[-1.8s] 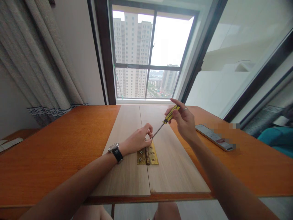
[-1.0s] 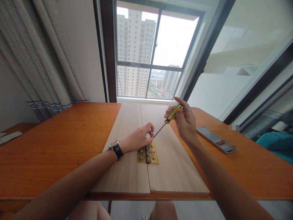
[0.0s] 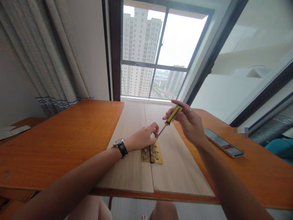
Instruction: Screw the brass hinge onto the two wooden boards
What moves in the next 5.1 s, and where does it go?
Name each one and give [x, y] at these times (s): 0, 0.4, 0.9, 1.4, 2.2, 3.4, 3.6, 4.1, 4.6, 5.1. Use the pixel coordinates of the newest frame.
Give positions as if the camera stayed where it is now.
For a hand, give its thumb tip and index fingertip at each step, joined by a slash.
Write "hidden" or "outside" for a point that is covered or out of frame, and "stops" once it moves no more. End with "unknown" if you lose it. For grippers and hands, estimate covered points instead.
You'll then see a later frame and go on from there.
yellow and black screwdriver: [169, 121] [168, 120] [160, 120] [161, 120] [163, 120] [163, 121] [158, 121] [159, 120] [163, 120] [162, 120]
left hand: [155, 141]/[157, 135] [157, 141]/[159, 134] [158, 136]/[157, 138] stops
right hand: [178, 113]/[172, 103] [167, 111]/[174, 106] [163, 109]/[158, 99] [160, 112]/[163, 104] [161, 113]/[163, 105] [166, 112]/[166, 107] [168, 111]/[159, 110] [158, 118]/[160, 110] [158, 117]/[164, 113] [158, 118]/[163, 113]

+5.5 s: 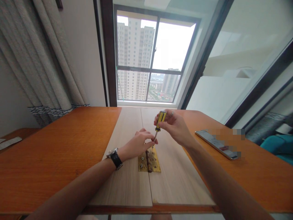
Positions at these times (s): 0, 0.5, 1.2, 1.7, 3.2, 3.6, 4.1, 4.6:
right hand: [156, 122]/[159, 119] [160, 120]/[154, 115] [158, 122]/[158, 118] [159, 123]/[156, 117] [154, 127]/[158, 121] [159, 122]/[154, 115] [158, 122]/[153, 116] [155, 126]/[157, 116]

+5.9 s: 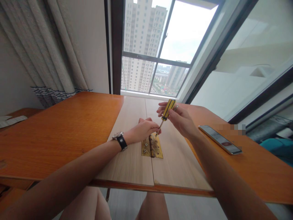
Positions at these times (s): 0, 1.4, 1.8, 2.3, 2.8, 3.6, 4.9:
small metal screw: hidden hidden hidden hidden hidden [140, 131] [146, 124]
left hand: [159, 129]/[159, 137] [150, 143]/[150, 145] [149, 147]/[148, 148] [141, 130]/[147, 130] [139, 130]/[141, 133] [139, 129]/[141, 132] [145, 122]/[145, 124]
right hand: [168, 110]/[160, 105] [164, 118]/[166, 112] [162, 117]/[165, 110] [165, 114]/[165, 95] [163, 113]/[163, 115] [170, 109]/[169, 101] [167, 112]/[170, 99]

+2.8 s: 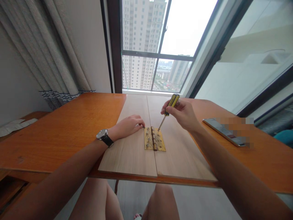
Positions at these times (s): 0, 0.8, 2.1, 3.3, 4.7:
yellow and black screwdriver: [168, 112] [167, 111] [167, 111] [180, 105] [172, 110]
small metal screw: hidden [143, 127] [148, 119] [159, 130] [160, 134]
left hand: [142, 126]/[144, 129] [141, 125]/[144, 128] [146, 117]/[147, 119] [159, 134]/[161, 126] [159, 134]/[161, 129]
right hand: [164, 107]/[164, 109] [170, 102]/[169, 94] [168, 105]/[170, 92] [190, 92]/[190, 80] [182, 96]/[176, 88]

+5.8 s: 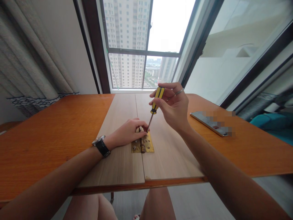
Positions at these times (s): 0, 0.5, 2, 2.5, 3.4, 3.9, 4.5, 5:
yellow and black screwdriver: [154, 109] [150, 111] [147, 113] [148, 114] [144, 115] stops
small metal screw: [147, 133] [146, 134] [146, 134] [141, 135] [138, 136] stops
left hand: [146, 134]/[148, 134] [149, 134]/[148, 136] [145, 133]/[148, 137] [150, 129]/[149, 133] [149, 129]/[149, 134] stops
right hand: [153, 100]/[158, 89] [154, 99]/[153, 89] [145, 107]/[148, 92] [144, 110]/[151, 91] [147, 106]/[143, 91] [148, 106]/[144, 92] [149, 105]/[143, 89] [145, 111]/[147, 89]

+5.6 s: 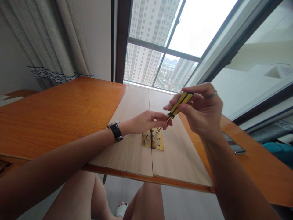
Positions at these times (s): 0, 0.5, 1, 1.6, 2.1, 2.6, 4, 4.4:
yellow and black screwdriver: [173, 114] [171, 114] [172, 114] [171, 114] [175, 118] [174, 116] [176, 118] [182, 115]
left hand: [169, 123]/[172, 127] [170, 122]/[168, 128] [170, 121]/[167, 127] [169, 121]/[168, 127] [170, 124]/[168, 131] [171, 125]/[166, 131] [169, 126]/[164, 134] [169, 126]/[167, 134]
right hand: [175, 107]/[184, 93] [183, 105]/[177, 88] [180, 104]/[175, 88] [179, 105]/[171, 91] [180, 107]/[183, 105] [184, 109]/[176, 111] [189, 115]/[178, 115] [189, 111]/[192, 112]

